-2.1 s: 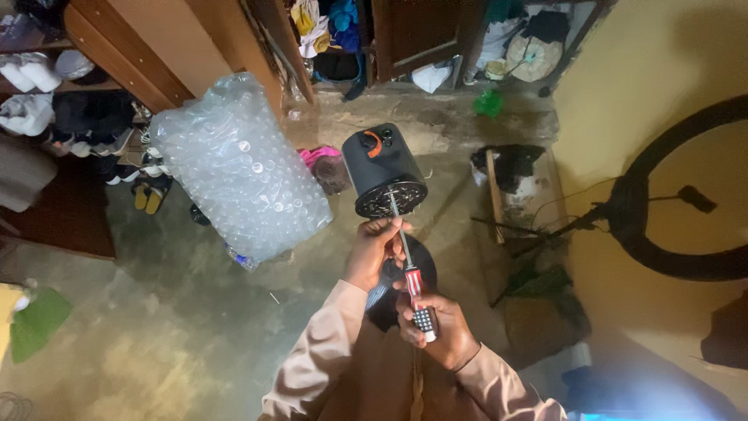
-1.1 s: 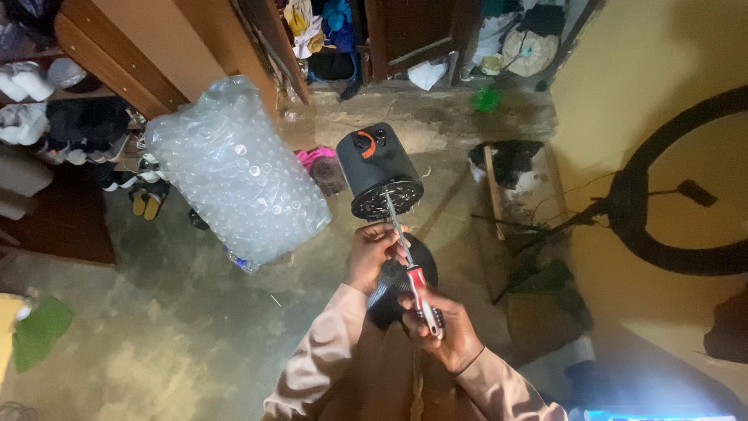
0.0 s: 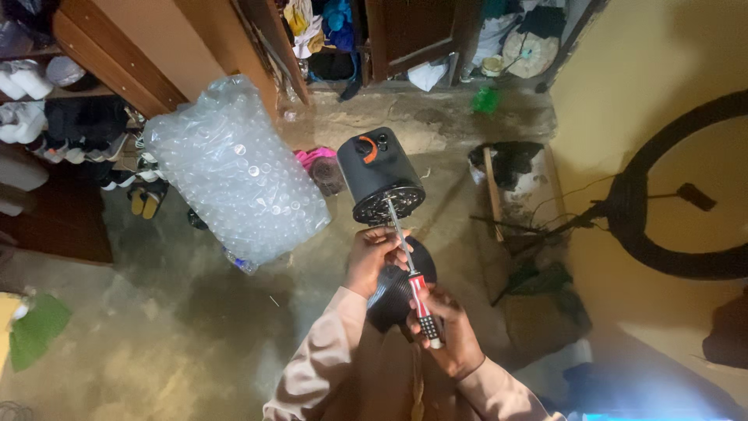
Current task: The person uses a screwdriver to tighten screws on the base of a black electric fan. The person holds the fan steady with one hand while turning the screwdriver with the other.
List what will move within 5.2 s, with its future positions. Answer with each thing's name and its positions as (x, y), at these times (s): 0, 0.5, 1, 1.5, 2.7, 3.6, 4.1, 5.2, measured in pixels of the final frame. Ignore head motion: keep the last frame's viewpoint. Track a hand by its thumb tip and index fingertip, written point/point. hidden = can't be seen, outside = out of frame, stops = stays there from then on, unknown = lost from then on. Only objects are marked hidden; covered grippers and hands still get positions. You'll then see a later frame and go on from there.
right hand: (426, 288)/(417, 288) (428, 285)/(405, 292) (426, 287)/(407, 293) (427, 286)/(406, 294) (426, 309)/(432, 287) (440, 286)/(417, 301) (433, 293)/(414, 301) (438, 305)/(423, 303)

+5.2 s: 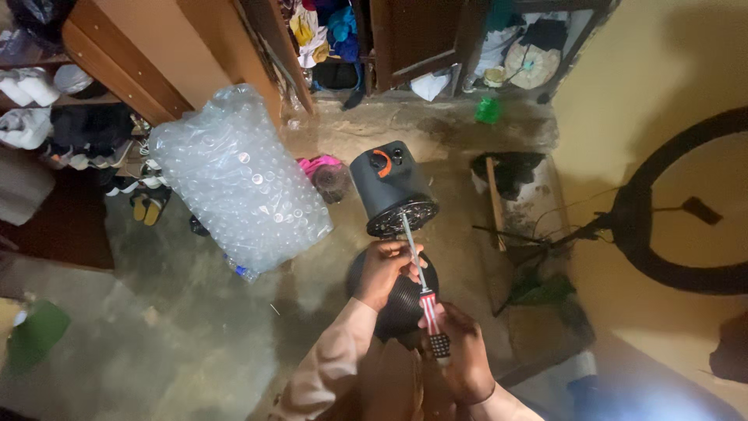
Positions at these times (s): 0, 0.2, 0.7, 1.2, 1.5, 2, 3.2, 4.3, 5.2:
right hand: (443, 313)/(427, 312) (443, 297)/(417, 315) (439, 306)/(420, 309) (437, 310)/(428, 303) (428, 308)/(422, 311) (434, 299)/(409, 311) (431, 314)/(427, 295) (428, 310)/(423, 307) (435, 309)/(427, 307)

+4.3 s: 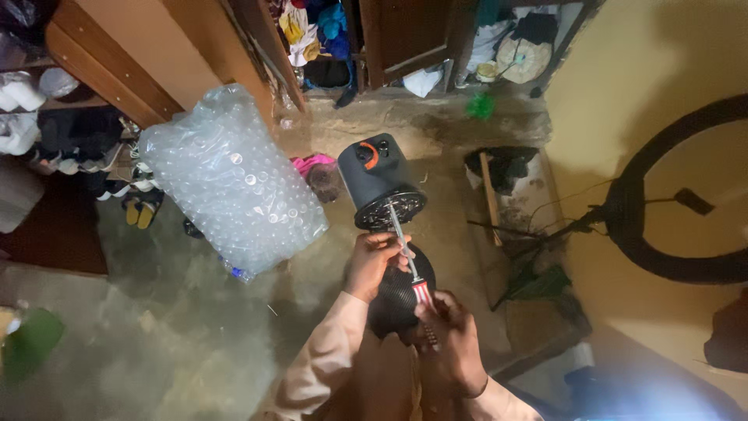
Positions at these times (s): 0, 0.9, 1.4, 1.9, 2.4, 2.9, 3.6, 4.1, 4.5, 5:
right hand: (423, 306)/(418, 303) (430, 305)/(422, 303) (432, 293)/(407, 298) (424, 305)/(418, 302) (436, 293)/(410, 311) (421, 297)/(404, 311) (432, 291)/(406, 312) (427, 293)/(401, 311) (425, 298)/(402, 308) (428, 305)/(413, 303)

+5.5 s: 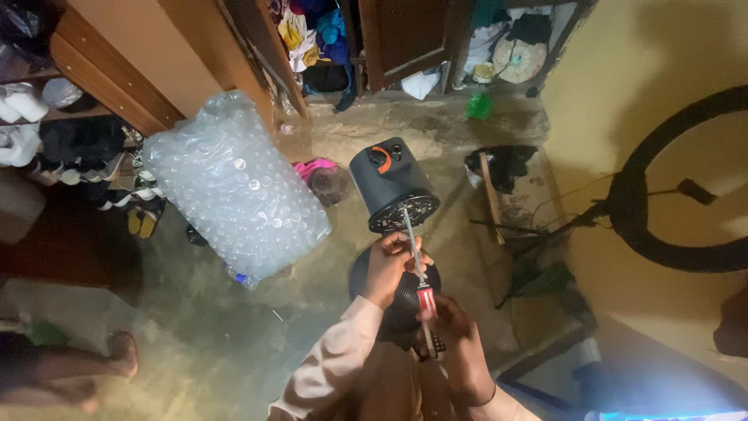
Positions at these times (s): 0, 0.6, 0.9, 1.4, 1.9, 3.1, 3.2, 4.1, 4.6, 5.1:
screwdriver with stars-and-stripes handle: (424, 292) (424, 290) (427, 290) (452, 303) (487, 280) (452, 210) (455, 213) (534, 295) (583, 322) (550, 330)
black standing fan with orange dial: (393, 185) (391, 184) (391, 185) (389, 183) (394, 189) (387, 202) (387, 202) (394, 220) stops
left hand: (415, 245)/(418, 244) (415, 241)/(414, 243) (413, 244)/(418, 245) (409, 241)/(413, 238) (373, 237)/(353, 230) (382, 201)/(353, 183) (382, 204)/(352, 183) (547, 297)/(554, 310) (603, 332)/(610, 334) (569, 345)/(571, 349)
right hand: (428, 314)/(425, 303) (433, 306)/(425, 306) (442, 294)/(421, 302) (459, 310)/(442, 316) (476, 303)/(472, 291) (445, 235)/(437, 208) (452, 240)/(447, 212) (535, 336)/(547, 315) (628, 357)/(625, 354) outside

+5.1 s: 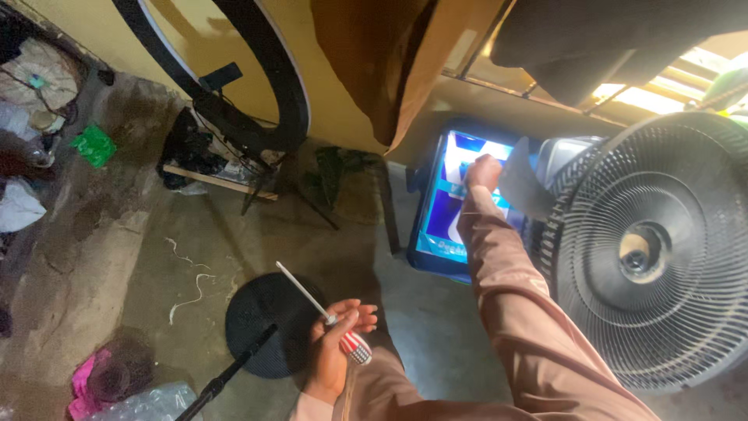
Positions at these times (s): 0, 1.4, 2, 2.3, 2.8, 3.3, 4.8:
screwdriver with stars-and-stripes handle: (333, 323) outside outside outside outside outside outside
left hand: (351, 313)/(358, 302) outside outside outside outside outside outside
right hand: (477, 156)/(477, 155) outside outside outside outside outside outside

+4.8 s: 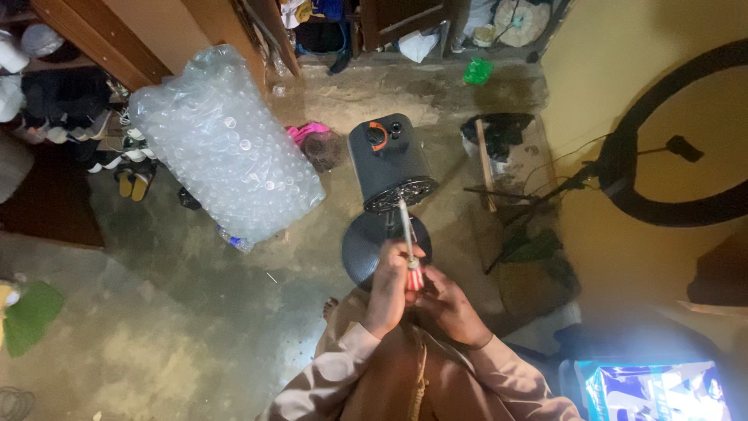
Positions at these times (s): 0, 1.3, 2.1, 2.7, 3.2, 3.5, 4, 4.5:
left hand: (397, 259)/(415, 262) (375, 165)/(365, 153) (373, 165)/(367, 151) (372, 165)/(362, 150) (370, 164)/(361, 148) (369, 165)/(359, 147) (370, 164)/(368, 156) (347, 187)/(370, 186)
right hand: (409, 298)/(405, 279) (407, 314)/(404, 305) (401, 310)/(400, 303) (408, 311)/(405, 301) (410, 307)/(411, 290) (413, 294)/(406, 294) (406, 294)/(405, 307) (414, 278)/(402, 290)

